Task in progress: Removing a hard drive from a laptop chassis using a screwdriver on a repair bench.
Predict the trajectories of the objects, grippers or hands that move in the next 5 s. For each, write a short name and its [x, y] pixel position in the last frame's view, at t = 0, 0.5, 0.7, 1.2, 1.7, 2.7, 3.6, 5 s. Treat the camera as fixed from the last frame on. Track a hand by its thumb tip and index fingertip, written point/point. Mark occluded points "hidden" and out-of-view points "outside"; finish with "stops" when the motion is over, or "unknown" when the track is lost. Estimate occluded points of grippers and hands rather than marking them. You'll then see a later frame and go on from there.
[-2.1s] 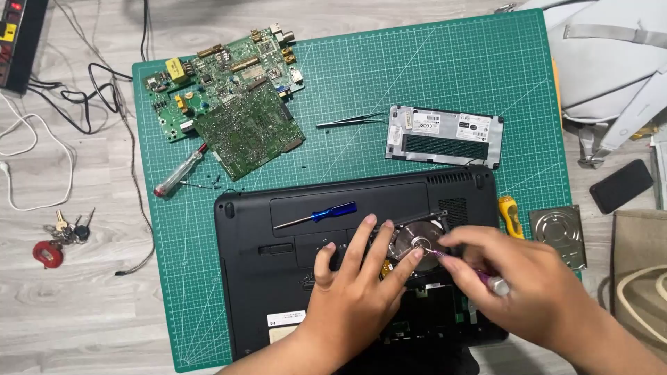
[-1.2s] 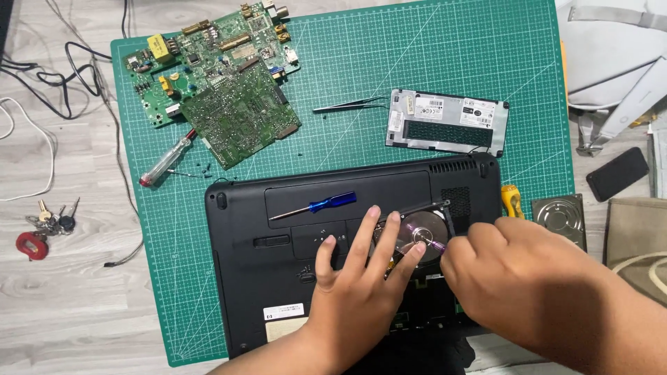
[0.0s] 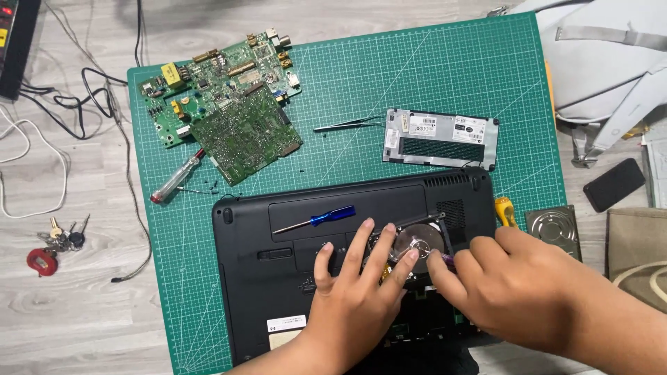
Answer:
purple precision screwdriver: [446, 258] [434, 253] [451, 265] [499, 298] [557, 339] [439, 275] [433, 281] [414, 275]
hard drive in caddy: [417, 249] [415, 249] [413, 250] [413, 252] [420, 258] [402, 237] [400, 240] [397, 245]
left hand: [402, 273]/[412, 253] [398, 281]/[411, 248] [401, 277]/[410, 248] [399, 290]/[405, 247] [403, 293]/[399, 245] [381, 273]/[386, 225] [379, 277]/[378, 219] [375, 270]/[387, 238]
right hand: [454, 275]/[440, 255] [467, 257]/[474, 279] [455, 268]/[443, 251] [459, 270]/[456, 276] outside/[554, 337] [435, 278]/[461, 259] [434, 285]/[456, 281] [419, 305]/[450, 304]

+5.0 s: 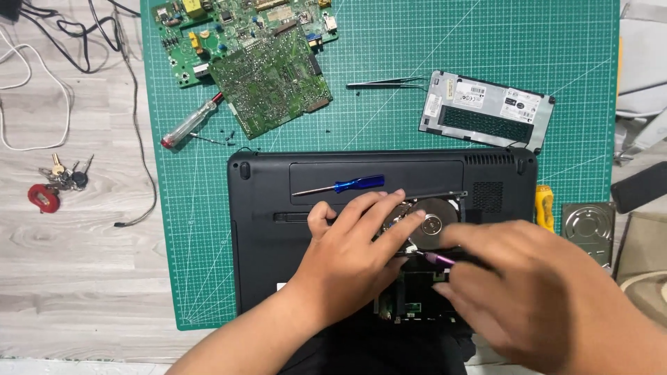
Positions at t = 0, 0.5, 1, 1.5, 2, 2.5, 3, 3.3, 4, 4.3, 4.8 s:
purple precision screwdriver: [440, 259] [431, 268] [423, 270] [422, 258] [451, 297] [576, 269] [507, 235] [534, 238] [547, 249] [566, 269] [640, 256]
hard drive in caddy: [425, 225] [422, 225] [416, 227] [421, 230] [421, 245] [437, 273] [433, 265] [456, 276] [471, 290] [467, 287] [514, 250]
left hand: [396, 249]/[417, 217] [395, 248]/[396, 254] [389, 262]/[395, 254] [387, 262]/[396, 258] [395, 272]/[411, 252] [409, 296]/[432, 252] [422, 306]/[444, 264] [442, 315]/[443, 282] [444, 332]/[424, 314] [442, 325]/[431, 307] outside/[150, 359]
right hand: [442, 291]/[475, 294] [451, 322]/[454, 314] [440, 277]/[465, 307] [466, 281]/[458, 288] [456, 313]/[482, 322] [596, 285]/[551, 290] [469, 248]/[460, 224] [484, 254]/[514, 262] [495, 279]/[530, 269] [498, 294]/[546, 288] [574, 270]/[610, 270]

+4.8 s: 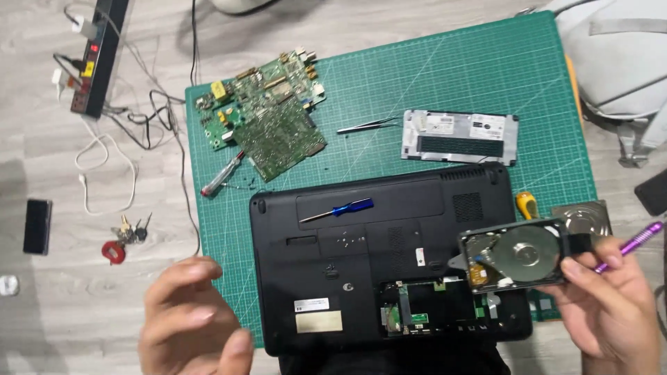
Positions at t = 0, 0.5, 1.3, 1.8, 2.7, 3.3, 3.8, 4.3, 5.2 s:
purple precision screwdriver: [628, 247] [569, 234] [652, 208] outside hidden hidden hidden hidden [467, 283]
hard drive in caddy: [513, 255] [461, 245] [458, 240] [448, 249] [452, 242] [452, 242] [452, 242] [452, 242] [429, 241]
metal hard drive cover: [582, 221] [582, 221] [578, 233] [597, 234] [415, 283] [407, 274] [572, 350] [544, 303] [438, 246]
left hand: [239, 333]/[206, 315] [318, 285]/[317, 267] [436, 306]/[442, 236] [423, 290]/[412, 214] [382, 290]/[398, 235] [377, 293]/[391, 283] outside/[531, 369] [470, 324]/[484, 299] [416, 288]/[387, 219]
right hand: [572, 268]/[604, 264] [510, 257]/[549, 248] [603, 222]/[633, 211] [644, 218]/outside [420, 350]/[434, 346] [479, 371]/[514, 374] unknown

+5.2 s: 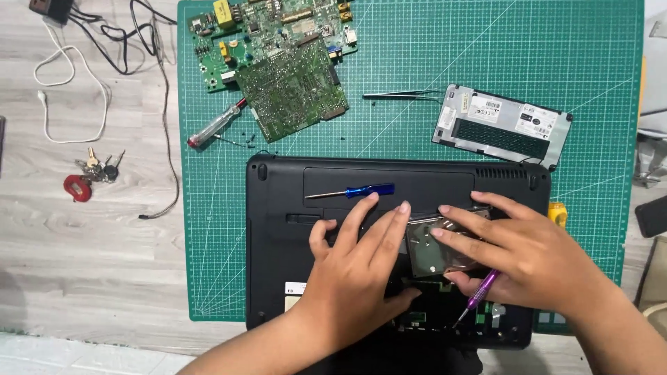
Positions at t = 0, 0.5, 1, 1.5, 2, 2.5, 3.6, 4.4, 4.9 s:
purple precision screwdriver: [478, 295] [477, 293] [470, 294] [476, 293] [476, 297] [478, 301] [508, 286] [500, 297] [415, 278]
left hand: [417, 288]/[403, 211] [419, 277]/[407, 207] [408, 275]/[412, 204] [405, 271]/[412, 238] [408, 272]/[417, 239] [406, 265]/[402, 230] [331, 252]/[332, 234] [341, 231]/[336, 220] [307, 249]/[317, 241]
right hand: [446, 272]/[435, 235] [446, 274]/[435, 236] [446, 281]/[439, 237] [458, 279]/[454, 238] [455, 282]/[459, 238] [453, 285]/[464, 240] [481, 279]/[471, 233] [504, 328]/[508, 325] [410, 288]/[402, 279]

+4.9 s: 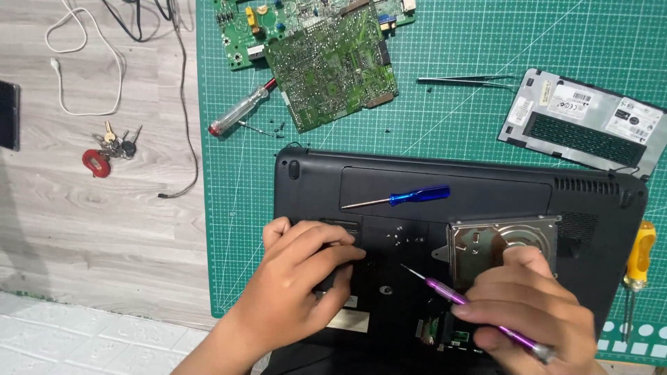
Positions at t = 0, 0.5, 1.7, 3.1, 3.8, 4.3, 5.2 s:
purple precision screwdriver: [479, 314] [420, 308] outside [368, 207] [339, 213] [341, 214] [343, 208]
small blue screwdriver: [399, 198] [399, 198] [399, 198] [487, 200] hidden hidden hidden
left hand: [348, 266]/[359, 259] [366, 280]/[362, 258] outside/[441, 368] [352, 222]/[355, 206] [327, 229]/[330, 220] [329, 228]/[331, 222] [331, 224]/[332, 220]
right hand: [474, 327]/[460, 311] [430, 341]/[419, 327] outside/[520, 316] [517, 194]/[515, 169] [443, 243]/[431, 227] [412, 240]/[409, 229] [515, 263]/[516, 253]

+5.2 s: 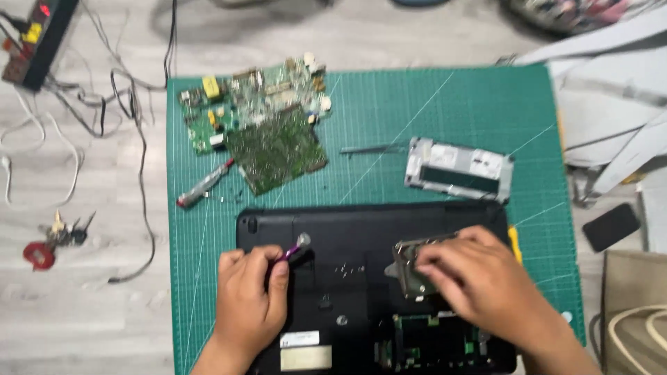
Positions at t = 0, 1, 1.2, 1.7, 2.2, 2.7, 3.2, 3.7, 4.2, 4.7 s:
purple precision screwdriver: [291, 251] [289, 254] [288, 253] [291, 253] [289, 253] [290, 256] [376, 308] [407, 279] [427, 367] [560, 340]
hard drive in caddy: [425, 268] [425, 268] [425, 268] [425, 268] [425, 268] [431, 267] [420, 271] [415, 276] [406, 276] [405, 274]
metal hard drive cover: [425, 268] [425, 268] [425, 268] [425, 268] [425, 268] [431, 267] [420, 271] [415, 276] [406, 276] [405, 274]
small blue screwdriver: hidden hidden hidden hidden hidden hidden hidden [565, 268] [528, 268] [528, 268]
left hand: [281, 265]/[283, 264] [282, 265]/[283, 267] [282, 264]/[282, 268] [282, 264]/[283, 267] [281, 263]/[282, 267] [283, 269]/[284, 269] [386, 328]/[362, 308] [397, 313]/[392, 273] outside/[405, 364] [453, 374]/[449, 321]
right hand: [421, 272]/[420, 264] [408, 250]/[408, 247] [411, 252]/[410, 246] [398, 252]/[409, 250] [415, 267]/[420, 249] [425, 307]/[432, 243] [405, 311]/[417, 247] [545, 255]/[549, 226] [500, 349]/[488, 324] outside/[614, 334]

